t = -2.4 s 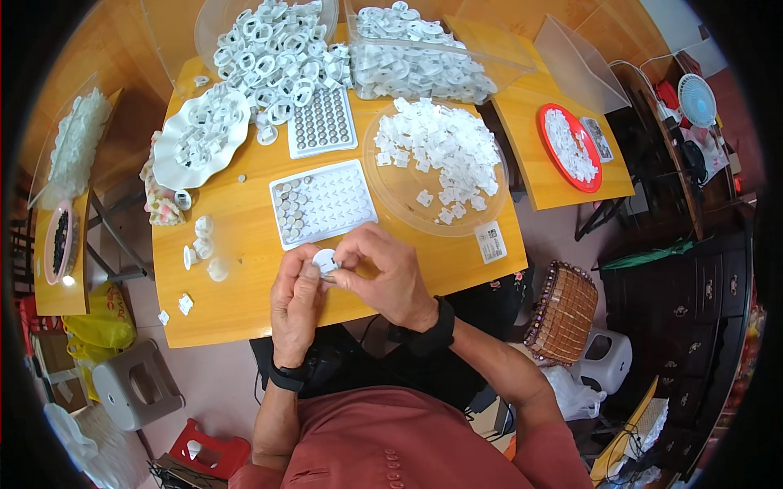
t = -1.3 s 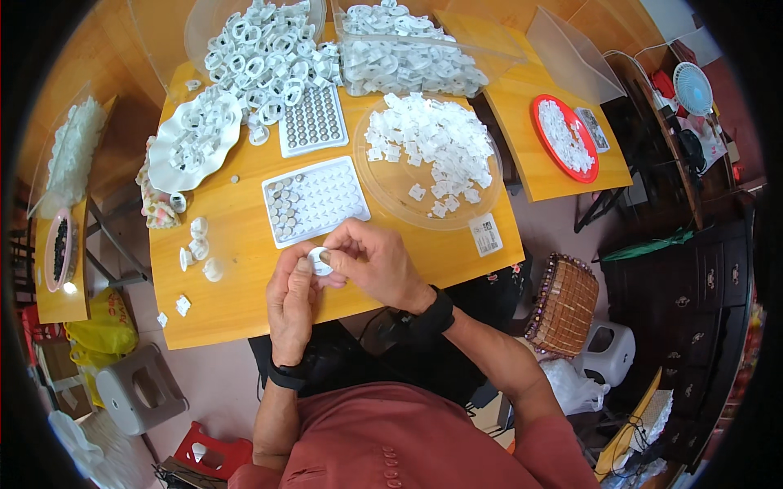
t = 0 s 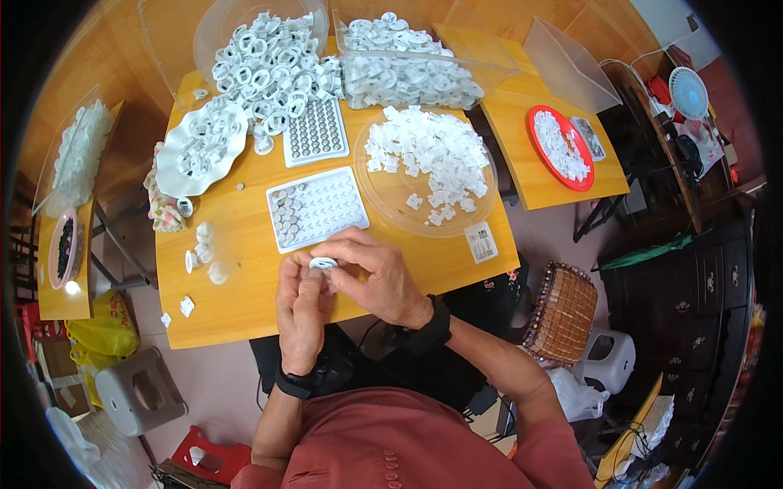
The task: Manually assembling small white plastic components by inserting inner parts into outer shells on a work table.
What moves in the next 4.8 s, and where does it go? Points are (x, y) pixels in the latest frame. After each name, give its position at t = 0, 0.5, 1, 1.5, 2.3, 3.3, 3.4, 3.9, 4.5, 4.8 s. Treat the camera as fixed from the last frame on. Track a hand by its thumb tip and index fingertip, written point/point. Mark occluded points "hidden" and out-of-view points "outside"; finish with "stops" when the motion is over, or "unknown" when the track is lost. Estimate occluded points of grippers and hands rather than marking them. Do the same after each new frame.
white round plastic assembly with cover: (323, 264) (331, 279) (327, 266) (328, 265) (328, 273) (331, 264) (331, 265) (317, 252) (322, 241) (331, 242)
left hand: (310, 267)/(310, 259) (323, 276)/(328, 267) (321, 271)/(322, 261) (327, 272)/(330, 263) (332, 275)/(329, 264) (327, 273)/(314, 241) (328, 273)/(316, 239) (320, 266)/(312, 242) (315, 249)/(314, 230) (323, 254)/(328, 232)
right hand: (334, 271)/(321, 254) (341, 272)/(327, 267) (337, 276)/(336, 261) (337, 271)/(336, 262) (336, 269)/(341, 266) (340, 258)/(337, 261) (341, 257)/(340, 257) (327, 246)/(327, 249) (325, 238)/(332, 244) (346, 234)/(334, 237)

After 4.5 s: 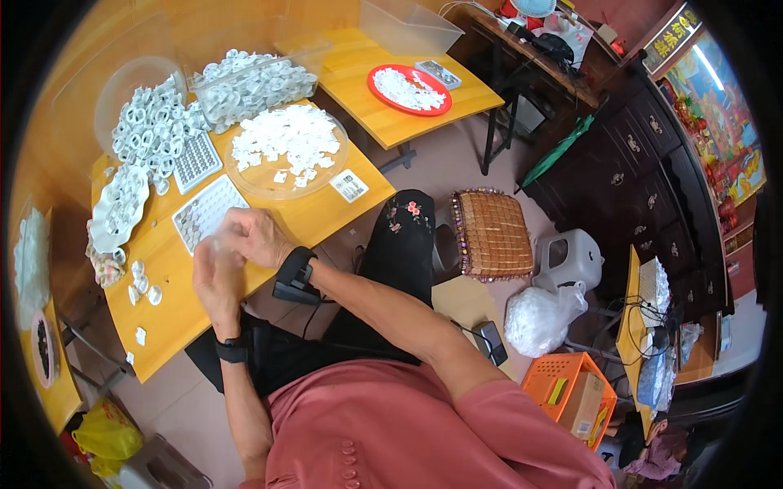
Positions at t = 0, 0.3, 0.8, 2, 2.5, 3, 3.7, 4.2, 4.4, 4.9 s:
white round plastic shell with open compartment: (160, 186) (160, 186) (160, 186) (160, 186) (160, 186) (165, 201) (208, 259) (214, 257) (218, 259) (220, 262)
left hand: (220, 252)/(215, 238) (228, 254)/(225, 234) (228, 255)/(224, 235) (211, 261)/(221, 251) (237, 264)/(241, 256) (242, 265)/(243, 254) (203, 263)/(201, 253) (198, 263)/(212, 253) (200, 263)/(215, 253) (206, 268)/(216, 256)
right hand: (220, 235)/(228, 240) (236, 227)/(229, 235) (233, 231)/(229, 236) (218, 150)/(224, 148) (193, 176)/(184, 173) (173, 200)/(170, 192) (218, 268)/(210, 256) (222, 246)/(221, 249) stops

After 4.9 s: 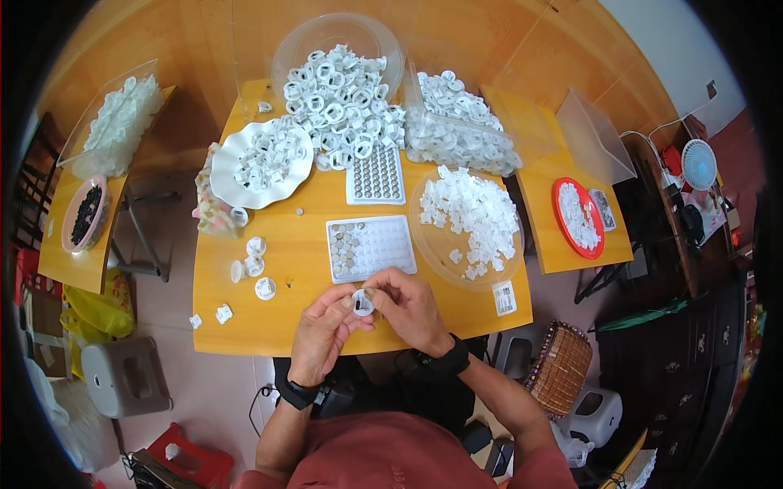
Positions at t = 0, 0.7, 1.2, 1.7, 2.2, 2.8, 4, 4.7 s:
white round plastic shell with open compartment: (362, 302) (368, 323) (370, 325) (370, 323) (364, 319) (356, 312) stops
silver button battery: (361, 226) (361, 226) (363, 231) (364, 235) (366, 240) (381, 294) hidden (360, 306)
left hand: (344, 298)/(358, 290) (354, 320)/(366, 311) (356, 325)/(368, 314) (356, 323)/(368, 313) (351, 319)/(362, 308) (338, 310)/(350, 298) (342, 309)/(351, 296) (337, 304)/(350, 295)
right hand: (369, 292)/(369, 290) (394, 259)/(393, 254) (367, 232)/(364, 223) (364, 232)/(361, 225) (373, 242)/(368, 232) (385, 295)/(374, 289) (371, 330)/(364, 311) (367, 305)/(369, 299)

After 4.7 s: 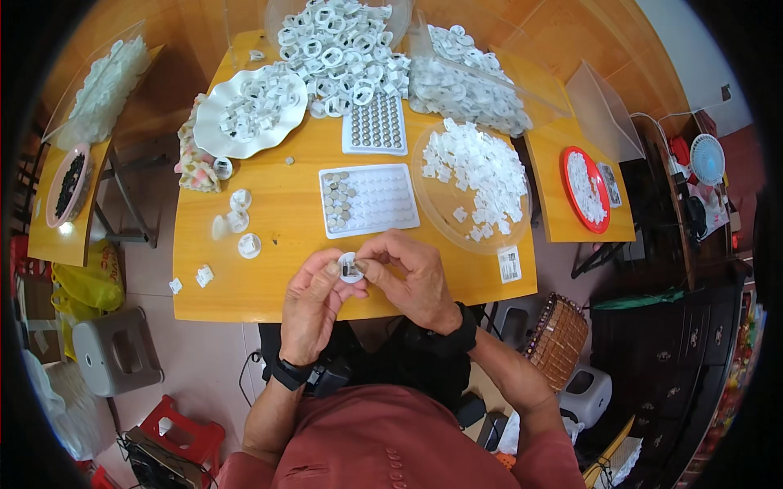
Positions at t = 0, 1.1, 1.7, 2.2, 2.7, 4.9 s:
left hand: (330, 264)/(345, 253) (338, 269)/(347, 254) (334, 265)/(348, 256) (333, 265)/(346, 254) (361, 279)/(360, 265) (333, 262)/(344, 250)
right hand: (364, 265)/(366, 259) (366, 278)/(377, 274) (364, 260)/(370, 266) (362, 262)/(366, 263) (377, 264)/(365, 256) (367, 264)/(367, 254)

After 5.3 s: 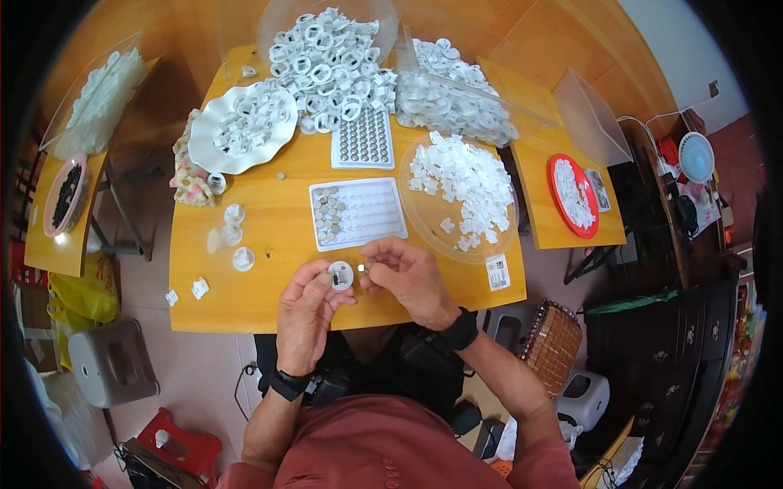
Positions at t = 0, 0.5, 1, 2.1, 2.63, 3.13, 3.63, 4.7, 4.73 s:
silver button battery: (361, 268) (372, 268) (383, 268) hidden (347, 273) hidden hidden hidden hidden
right hand: (370, 269)/(364, 256) (383, 266)/(381, 260) (396, 272)/(392, 261) (389, 264)/(389, 259) (362, 274)/(354, 267) (355, 273)/(349, 269) (359, 274)/(350, 267) (347, 274)/(349, 266) (347, 273)/(349, 266)

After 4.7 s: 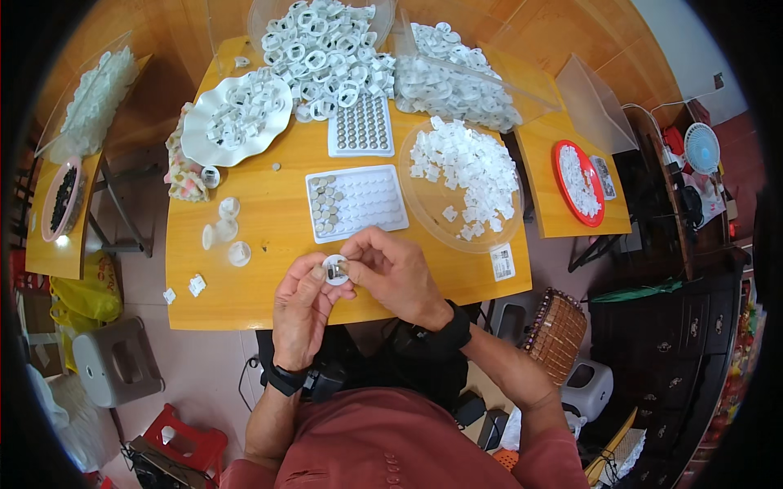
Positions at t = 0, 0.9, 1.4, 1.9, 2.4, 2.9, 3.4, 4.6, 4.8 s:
white round plastic shell with open compartment: (335, 269) (341, 277) (353, 282) (345, 278) (335, 270) (334, 268) (333, 265) (342, 270) (342, 270)
silver button battery: (275, 166) (275, 166) (272, 172) (301, 192) (365, 265) (342, 266) hidden (343, 271) (343, 269)
left hand: (315, 269)/(328, 256) (321, 273)/(336, 264) (338, 284)/(348, 272) (330, 278)/(342, 268) (315, 269)/(329, 256) (312, 267)/(324, 253) (314, 269)/(324, 255) (325, 270)/(337, 258) (325, 269)/(336, 257)
right hand: (346, 265)/(348, 258) (339, 233)/(344, 226) (288, 168)/(281, 165) (315, 193)/(303, 184) (370, 265)/(358, 258) (357, 268)/(349, 261) (347, 284)/(343, 271) (355, 270)/(359, 264) (352, 269)/(357, 263)

